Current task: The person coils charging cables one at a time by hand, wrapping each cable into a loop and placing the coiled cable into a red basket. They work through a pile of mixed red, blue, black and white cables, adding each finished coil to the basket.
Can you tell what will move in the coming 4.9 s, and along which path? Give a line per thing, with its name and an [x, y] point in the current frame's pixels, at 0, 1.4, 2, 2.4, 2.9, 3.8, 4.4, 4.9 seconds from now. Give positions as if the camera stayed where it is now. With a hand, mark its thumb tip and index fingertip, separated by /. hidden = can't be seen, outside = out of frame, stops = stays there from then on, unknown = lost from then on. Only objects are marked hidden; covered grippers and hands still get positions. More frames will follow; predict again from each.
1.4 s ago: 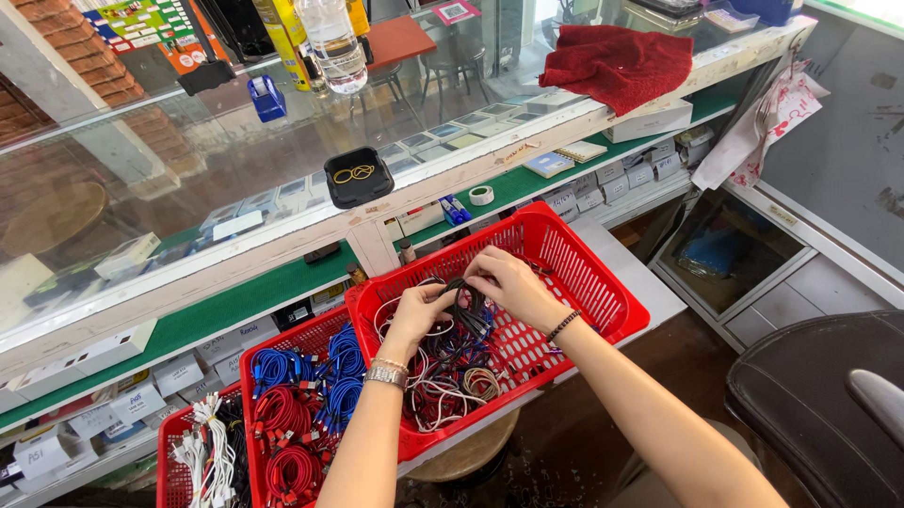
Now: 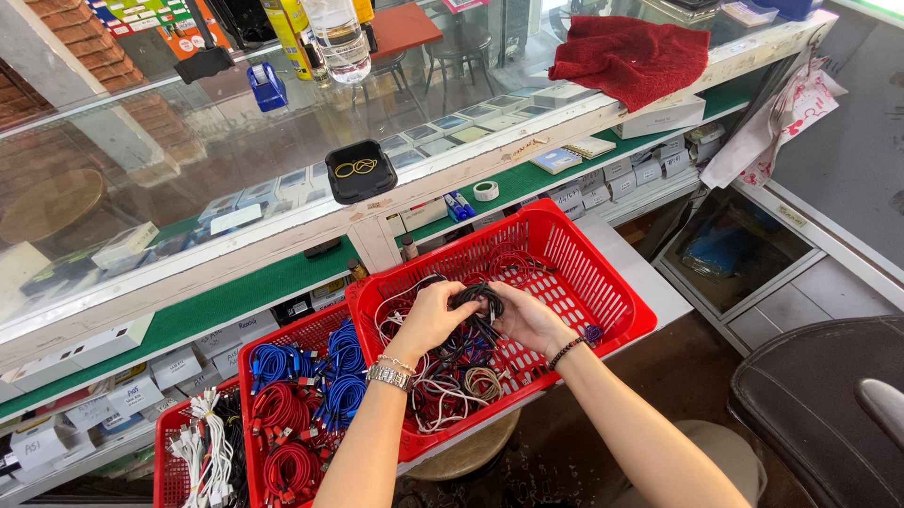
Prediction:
black charging cable: [479, 302] [347, 386] hidden hidden hidden hidden hidden hidden
white charging cable: hidden hidden hidden hidden [418, 325] [483, 251] [489, 268] [512, 247]
left hand: [477, 305]/[467, 306] [353, 381]/[350, 369] [366, 411]/[365, 414] [375, 407]/[372, 404] [399, 319]/[396, 308] [328, 298]/[349, 298] [468, 262]/[467, 252] [445, 281]/[456, 298]
right hand: [496, 280]/[486, 292] [371, 373]/[366, 363] [368, 393]/[364, 381] [361, 362]/[361, 355] [436, 330]/[437, 320] [632, 207]/[640, 210] [500, 246]/[503, 247] [570, 220]/[574, 215]

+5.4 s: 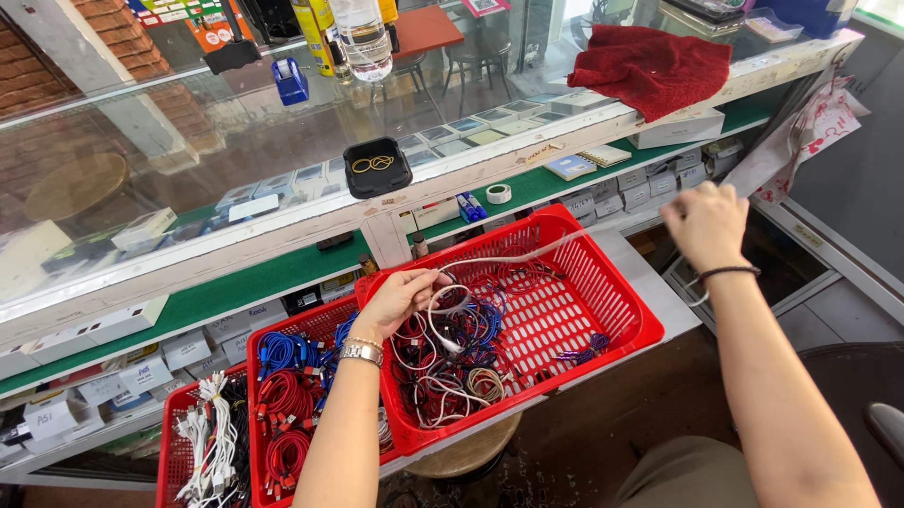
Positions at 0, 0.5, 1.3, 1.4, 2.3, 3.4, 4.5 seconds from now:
white charging cable: [534, 254] [478, 261] [457, 263] [451, 267] [461, 283] [477, 294] [452, 281]
left hand: [434, 273]/[449, 283] [440, 287]/[446, 309] [373, 253]/[397, 262] [378, 250]/[398, 255] [464, 268]/[467, 269] [434, 298]/[413, 319] [432, 262]/[441, 291]
right hand: [661, 210]/[669, 206] [515, 242]/[509, 245] [513, 276]/[515, 278] [508, 291]/[510, 293] [478, 314]/[475, 331] [534, 279]/[529, 291] [506, 265]/[501, 269]

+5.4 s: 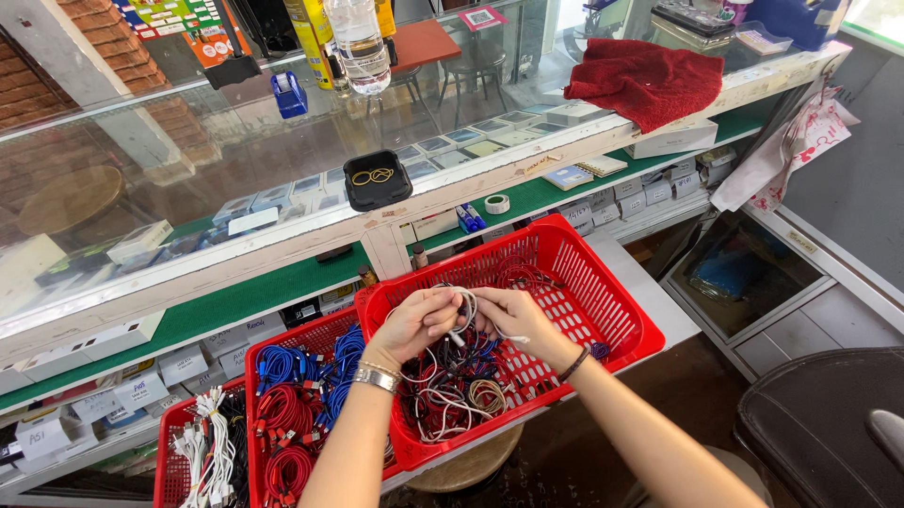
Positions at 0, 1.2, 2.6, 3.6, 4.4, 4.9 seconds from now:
white charging cable: [462, 309] [445, 301] [446, 298] [466, 290] [423, 341] [373, 367]
left hand: [448, 290]/[456, 308] [444, 295]/[439, 290] [438, 287]/[434, 281] [462, 291]/[458, 297] [416, 339]/[417, 337] [367, 361]/[368, 357]
right hand: [476, 302]/[459, 299] [492, 299]/[490, 268] [488, 341]/[488, 311] [475, 301]/[484, 289] [444, 332]/[434, 313] [402, 363]/[401, 353]

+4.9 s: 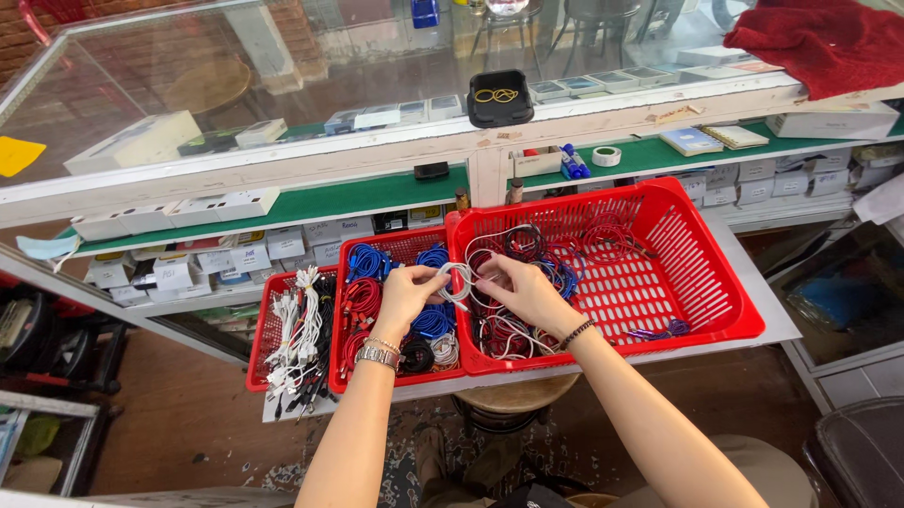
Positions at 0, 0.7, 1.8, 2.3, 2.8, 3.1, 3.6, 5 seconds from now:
white charging cable: [455, 281] [509, 253] [520, 254] [532, 255] [452, 301] [445, 344] stops
left hand: [447, 276]/[447, 274] [496, 255]/[499, 252] [507, 262]/[508, 263] [529, 274]/[519, 272] [436, 303]/[430, 296] [431, 337]/[426, 333] [441, 305]/[428, 314] [495, 236]/[504, 241]
right hand: [483, 284]/[481, 275] [540, 268]/[543, 270] [535, 268]/[528, 261] [544, 261]/[537, 256] [479, 299]/[474, 290] [477, 295]/[470, 291] [509, 283]/[505, 284] [769, 217]/[765, 210]

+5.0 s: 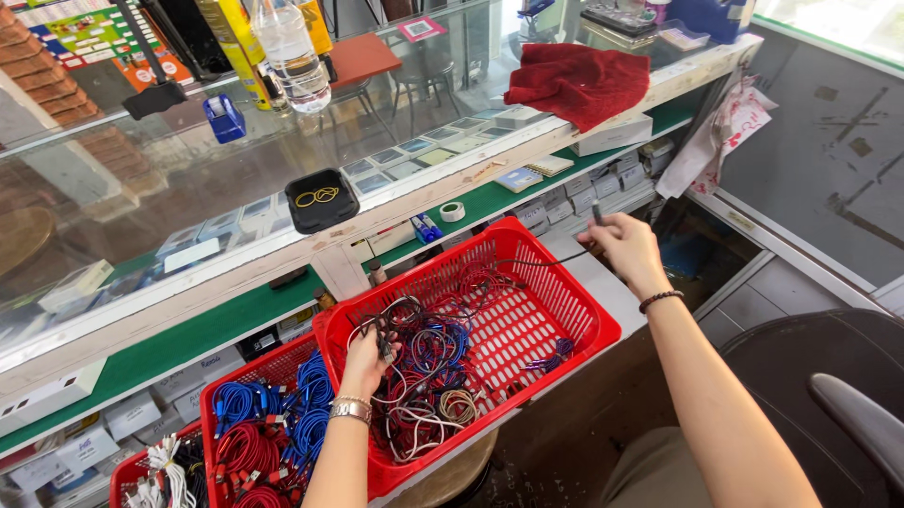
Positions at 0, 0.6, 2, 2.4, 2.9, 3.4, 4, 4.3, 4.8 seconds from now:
black charging cable: [508, 264] [432, 312] [483, 225] [456, 281] [481, 259] [433, 269] [418, 321] [431, 318] [366, 287]
left hand: [377, 317]/[388, 318] [431, 304]/[425, 284] [356, 341]/[344, 350] [414, 326]/[394, 294] [391, 317]/[402, 325] [404, 308]/[419, 327] [386, 281]/[405, 273] [412, 331]/[420, 348] [374, 286]/[374, 284]
right hand: [591, 230]/[588, 224] [456, 341]/[450, 345] [594, 166]/[586, 173] [510, 248]/[508, 244] [564, 212]/[566, 209] [469, 235]/[469, 235] [420, 360]/[418, 368] [450, 309]/[452, 308] [437, 337]/[425, 350]

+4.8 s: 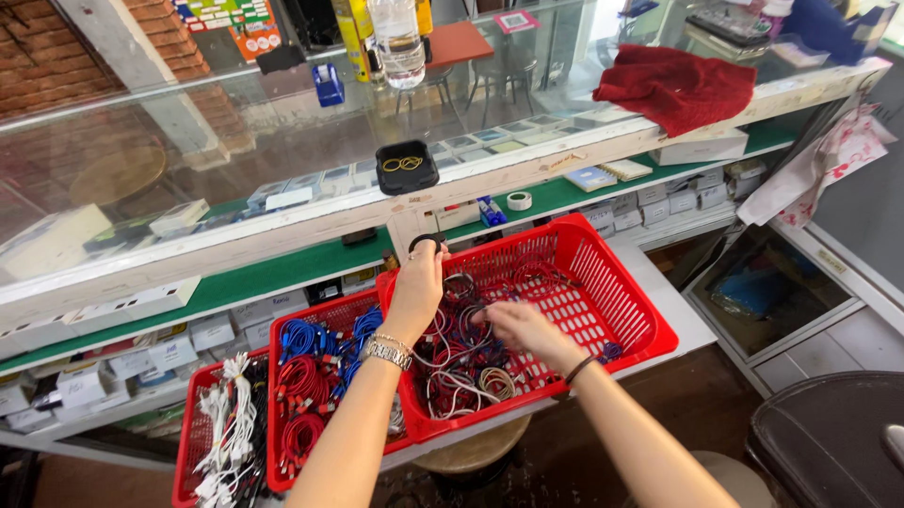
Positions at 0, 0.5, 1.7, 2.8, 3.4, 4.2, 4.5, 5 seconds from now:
black charging cable: [431, 254] [477, 271] [429, 306] [435, 272] [432, 303] [467, 310] [471, 320] [463, 313]
left hand: [440, 254]/[439, 253] [408, 284]/[393, 286] [410, 281]/[427, 279] [415, 251]/[435, 247] [431, 278]/[444, 289] [470, 305]/[476, 310] [459, 317]/[466, 317] [447, 310]/[453, 306]
right hand: [489, 314]/[475, 325] [575, 266]/[566, 272] [449, 341]/[438, 346] [480, 342]/[481, 337] [440, 356]/[435, 362] [474, 301]/[463, 299] [477, 306]/[467, 301] [536, 341]/[533, 343]

